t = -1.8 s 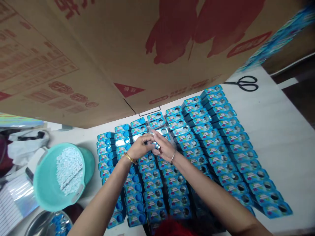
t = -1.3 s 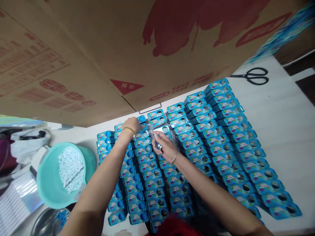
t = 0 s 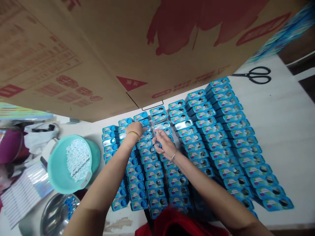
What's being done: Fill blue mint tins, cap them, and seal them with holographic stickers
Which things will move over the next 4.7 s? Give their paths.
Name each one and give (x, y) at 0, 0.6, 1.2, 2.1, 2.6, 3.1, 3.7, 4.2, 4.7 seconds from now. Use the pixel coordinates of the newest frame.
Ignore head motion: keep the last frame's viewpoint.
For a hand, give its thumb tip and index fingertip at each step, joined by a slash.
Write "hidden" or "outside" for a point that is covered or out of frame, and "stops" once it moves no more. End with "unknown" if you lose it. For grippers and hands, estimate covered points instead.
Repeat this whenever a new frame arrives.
handful of blue caps: hidden hidden hidden hidden hidden (121, 219) (179, 200) stops
left hand: (147, 127)/(140, 128) (149, 138)/(148, 140) (153, 139)/(147, 138) unknown

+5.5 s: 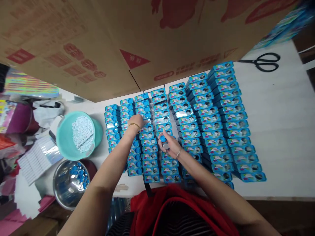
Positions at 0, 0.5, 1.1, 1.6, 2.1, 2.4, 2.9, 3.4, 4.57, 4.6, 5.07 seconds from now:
handful of blue caps: (164, 142) (163, 146) (163, 142) (166, 142) (166, 145) (167, 149) (167, 155) (166, 160) (165, 162) (165, 163) (168, 168)
left hand: (149, 121)/(142, 123) (160, 140)/(158, 142) (154, 131)/(154, 132) (146, 128)/(148, 128) (151, 127)/(145, 129) (156, 133)/(154, 130) (151, 133)/(147, 136) (163, 148)/(162, 144) (168, 165)/(166, 161) (168, 169)/(167, 164) (163, 164)/(164, 163)
right hand: (163, 129)/(159, 138) (162, 128)/(159, 139) (159, 130)/(159, 134) (163, 131)/(161, 134) (162, 135)/(162, 139) (165, 135)/(164, 143) (166, 138)/(159, 149) (165, 141)/(161, 155) (165, 159)/(164, 150) (164, 160)/(163, 150) (165, 163)/(161, 152)

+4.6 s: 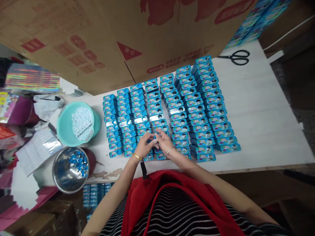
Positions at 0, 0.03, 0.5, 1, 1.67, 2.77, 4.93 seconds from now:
handful of blue caps: (155, 138) (155, 139) (157, 142) (161, 140) hidden (163, 144) hidden
left hand: (157, 139)/(156, 137) (157, 141)/(156, 139) (153, 139)/(154, 138) (143, 130)/(144, 130) unknown
right hand: (154, 133)/(154, 130) (153, 134)/(153, 130) (154, 136)/(151, 131) (157, 135)/(157, 134) (157, 135)/(157, 134) (161, 133)/(159, 137) (76, 167)/(82, 165)

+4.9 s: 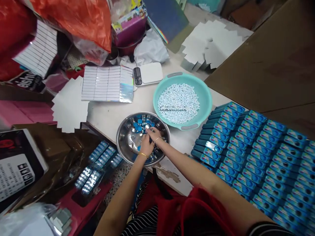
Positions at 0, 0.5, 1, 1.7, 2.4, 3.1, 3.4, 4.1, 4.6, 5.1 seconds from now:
handful of blue caps: hidden (154, 139) (207, 169) outside outside outside outside outside outside outside
left hand: (153, 141)/(152, 132) (150, 141)/(148, 136) (207, 182)/(204, 176) (254, 190)/(251, 189) (289, 227)/(282, 224) (266, 204)/(255, 202) outside (273, 212)/(266, 208) (299, 223)/(297, 221) (277, 202)/(263, 194)
right hand: (146, 128)/(148, 130) (154, 126)/(152, 130) (212, 153)/(204, 159) outside (307, 232)/outside outside outside outside outside/(306, 216) outside

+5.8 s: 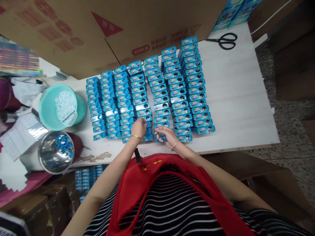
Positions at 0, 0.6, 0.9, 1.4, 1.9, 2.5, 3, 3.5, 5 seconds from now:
handful of blue caps: (161, 137) (162, 134) (158, 136) (161, 130) (159, 128) (157, 124) (157, 122) (156, 118) (150, 113)
left hand: (147, 124)/(146, 124) (149, 123)/(144, 123) (152, 130)/(155, 130) (148, 117)/(142, 117) (158, 127)/(160, 124) (145, 111)/(144, 111) (152, 113)/(151, 111) (144, 105)/(140, 108) (150, 110)/(151, 109)
right hand: (157, 130)/(156, 130) (158, 124)/(157, 126) (154, 125)/(153, 128) (157, 119)/(155, 121) (160, 110)/(153, 121) (155, 113)/(152, 116) (157, 108)/(154, 114) (153, 107)/(151, 111) (151, 97)/(146, 106)

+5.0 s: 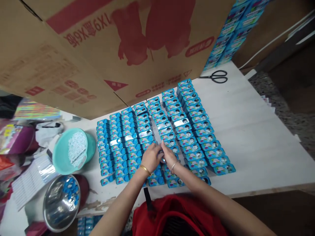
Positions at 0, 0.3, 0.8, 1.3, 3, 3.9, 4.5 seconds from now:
handful of blue caps: hidden hidden hidden hidden hidden (74, 200) (67, 207)
left hand: (162, 153)/(163, 151) (149, 135)/(151, 134) (148, 131)/(138, 120) (157, 136)/(157, 136) (101, 167)/(102, 162) (74, 202)/(74, 195) (55, 215)/(57, 209)
right hand: (162, 142)/(157, 149) (153, 140)/(152, 138) (154, 139)/(149, 132) (159, 123)/(155, 119) unknown

